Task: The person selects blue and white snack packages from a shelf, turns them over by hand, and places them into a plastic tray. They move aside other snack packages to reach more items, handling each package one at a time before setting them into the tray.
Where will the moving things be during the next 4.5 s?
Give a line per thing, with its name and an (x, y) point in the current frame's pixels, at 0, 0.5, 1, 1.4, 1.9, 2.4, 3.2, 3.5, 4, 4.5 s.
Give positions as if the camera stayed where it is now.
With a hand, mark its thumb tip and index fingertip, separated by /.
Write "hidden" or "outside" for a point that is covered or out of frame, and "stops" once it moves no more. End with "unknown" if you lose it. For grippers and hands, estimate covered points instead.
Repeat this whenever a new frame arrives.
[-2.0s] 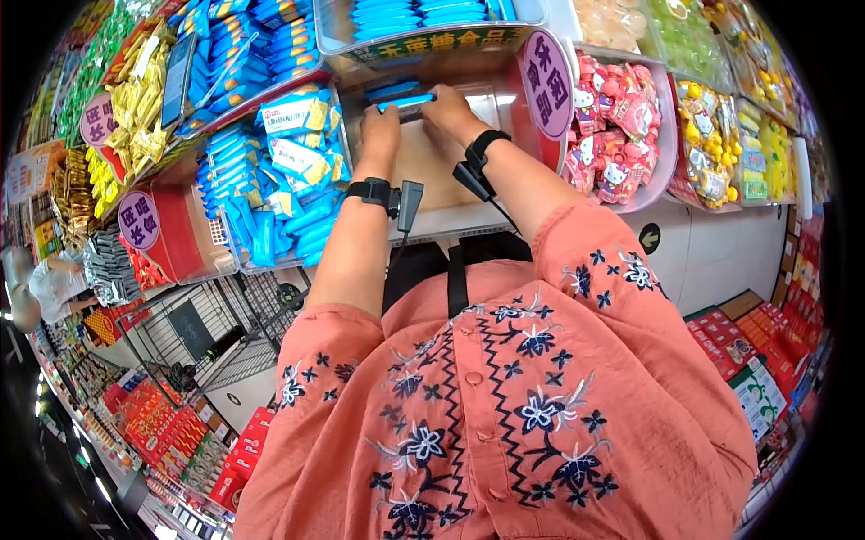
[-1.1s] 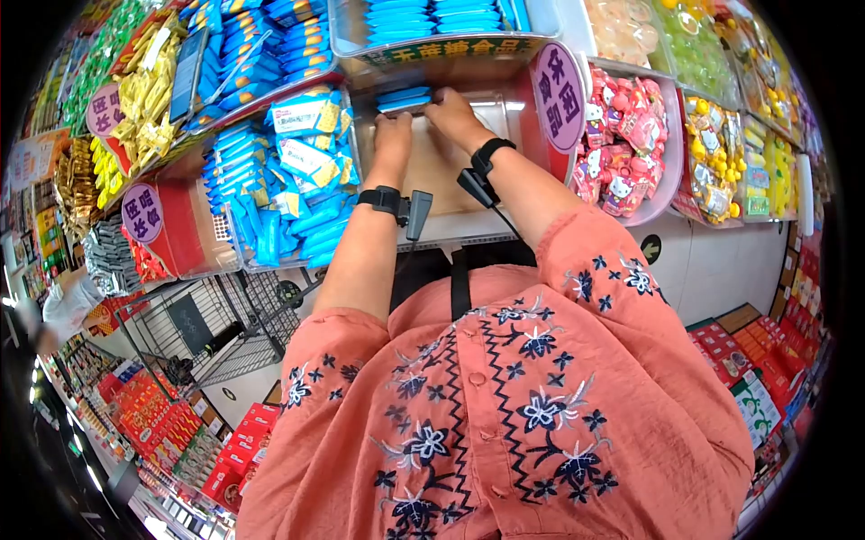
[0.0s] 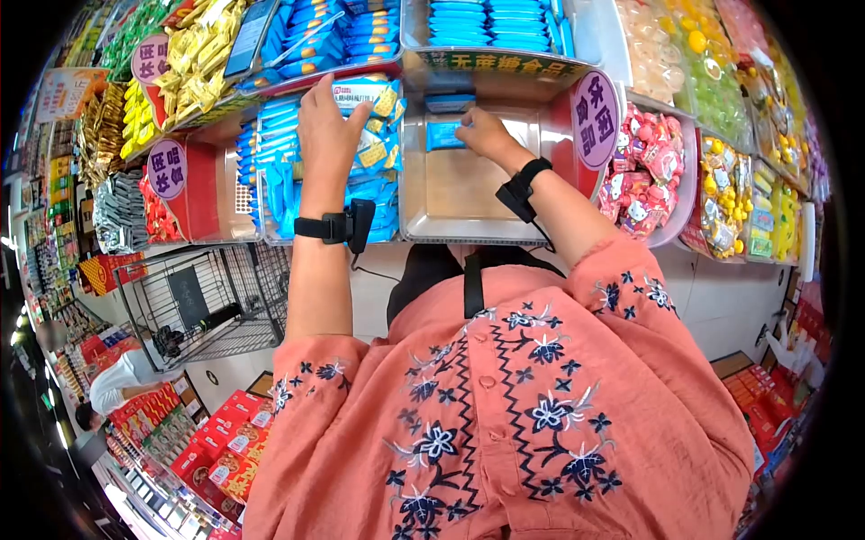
blue and white snack package: (447, 135) (451, 134) (451, 134) (451, 134) (452, 128) (450, 108) stops
blue and white snack package: (362, 99) (365, 98) (411, 99) (485, 133) (481, 147) (476, 136) (450, 117) stops
left hand: (367, 104)/(329, 77) (363, 107)/(324, 92) (388, 106)/(381, 93) (465, 133)/(459, 140) (443, 129)/(447, 136) (442, 115)/(447, 116) (449, 118)/(448, 119) (448, 117)/(434, 117) (450, 117)/(442, 119) (449, 119)/(446, 124)
right hand: (456, 133)/(464, 124) (399, 99)/(400, 98) (442, 99)/(437, 99) (505, 141)/(506, 131) (503, 150)/(506, 141) (496, 142)/(499, 132) (467, 122)/(479, 110) (470, 120)/(482, 106) (464, 118)/(473, 109) (467, 123)/(476, 115)

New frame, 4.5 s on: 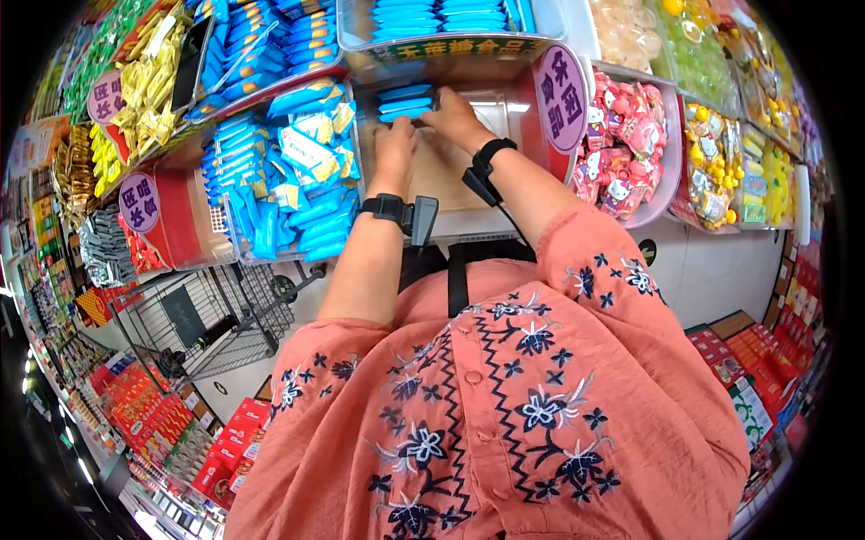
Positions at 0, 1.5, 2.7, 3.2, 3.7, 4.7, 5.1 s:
blue and white snack package: (308, 154) (306, 153) (340, 156) (416, 147) (411, 127) (406, 119) (403, 119)
left hand: (406, 114)/(405, 118) (322, 157)/(268, 143) (310, 147)/(313, 137) (400, 151)/(392, 136) (403, 132)/(385, 119) (403, 119)/(407, 122) (401, 113)/(407, 114)
right hand: (426, 114)/(436, 104) (426, 108)/(431, 119) (428, 109)/(427, 115) (432, 97)/(426, 109) (428, 115)/(429, 114) (428, 122)/(440, 107) (424, 122)/(435, 110)

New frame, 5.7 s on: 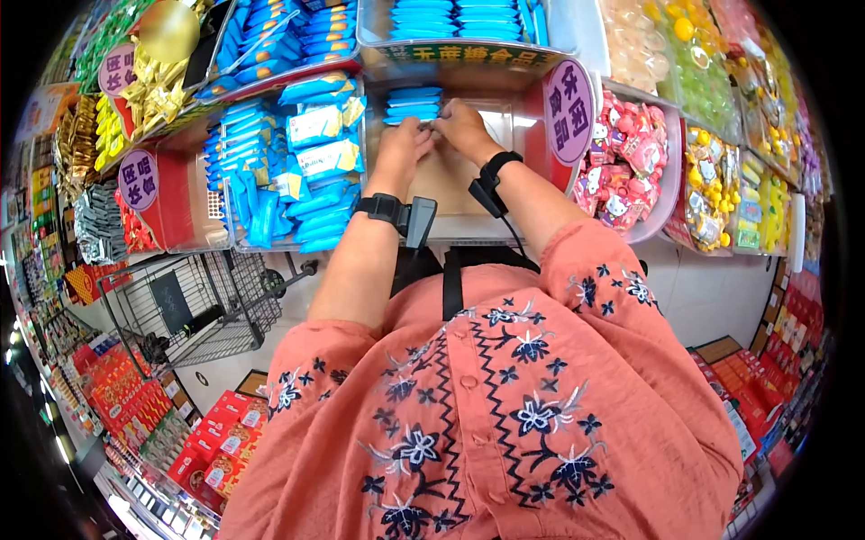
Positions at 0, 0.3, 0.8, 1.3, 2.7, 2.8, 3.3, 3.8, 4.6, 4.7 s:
blue and white snack package: (315, 127) (315, 127) (315, 127) (315, 127) (332, 134) (338, 133) (410, 141) (429, 142) (414, 132) (414, 130)
left hand: (415, 116)/(418, 122) (415, 122)/(417, 124) (425, 123)/(424, 123) (424, 130)/(419, 125) (290, 148)/(291, 137) (299, 148)/(298, 135) (376, 146)/(373, 136) (410, 147)/(398, 145) (420, 148)/(405, 140) (422, 148)/(408, 139)
right hand: (434, 124)/(445, 116) (432, 121)/(443, 120) (433, 125)/(445, 122) (437, 115)/(447, 121) (367, 132)/(370, 122) (376, 131)/(379, 120) (437, 141)/(433, 129) (449, 150)/(448, 145) (437, 138)/(437, 129) (437, 138)/(440, 128)

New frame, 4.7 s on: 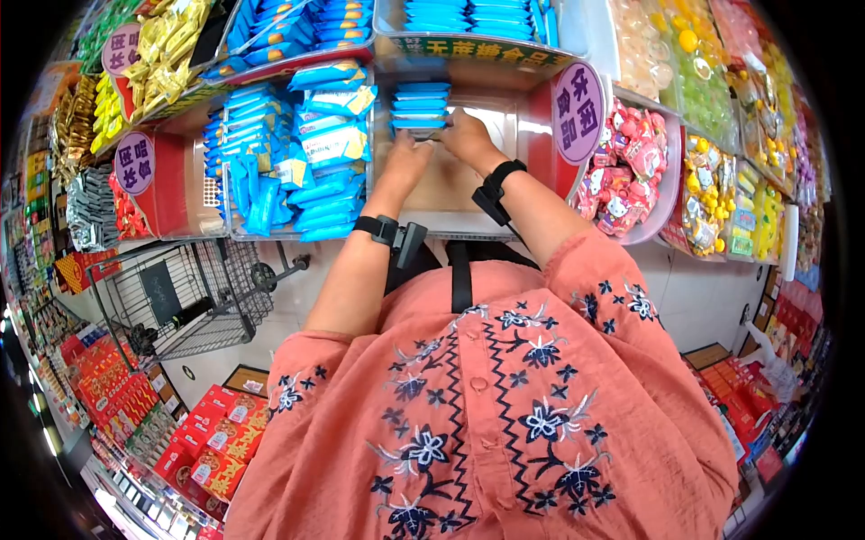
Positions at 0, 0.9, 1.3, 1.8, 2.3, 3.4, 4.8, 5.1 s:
blue and white snack package: (292, 171) (292, 171) (289, 169) (284, 170) (380, 140) (420, 143) (399, 138) hidden
left hand: (428, 141)/(413, 132) (263, 180)/(260, 172) (303, 195)/(293, 183) (302, 203)/(295, 192) (321, 167)/(319, 154) (439, 165)/(420, 155) (383, 154)/(383, 144) (291, 148)/(284, 138)
right hand: (443, 132)/(446, 123) (387, 136)/(391, 137) (298, 161)/(307, 149) (294, 159)/(297, 159) (423, 117)/(422, 118) (441, 136)/(443, 139) (417, 120)/(420, 122) (376, 138)/(376, 139)

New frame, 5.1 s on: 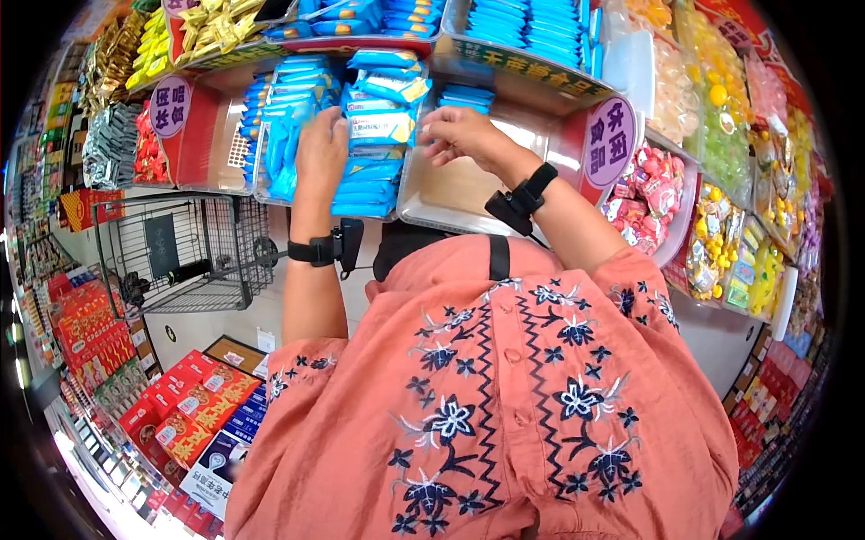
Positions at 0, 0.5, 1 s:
blue and white snack package: (380, 128) (382, 134) (412, 127)
left hand: (342, 119)/(335, 109) (349, 126)/(341, 118) (374, 121)/(370, 110)
right hand: (425, 127)/(423, 129) (407, 133)/(415, 140) (444, 122)/(451, 130)

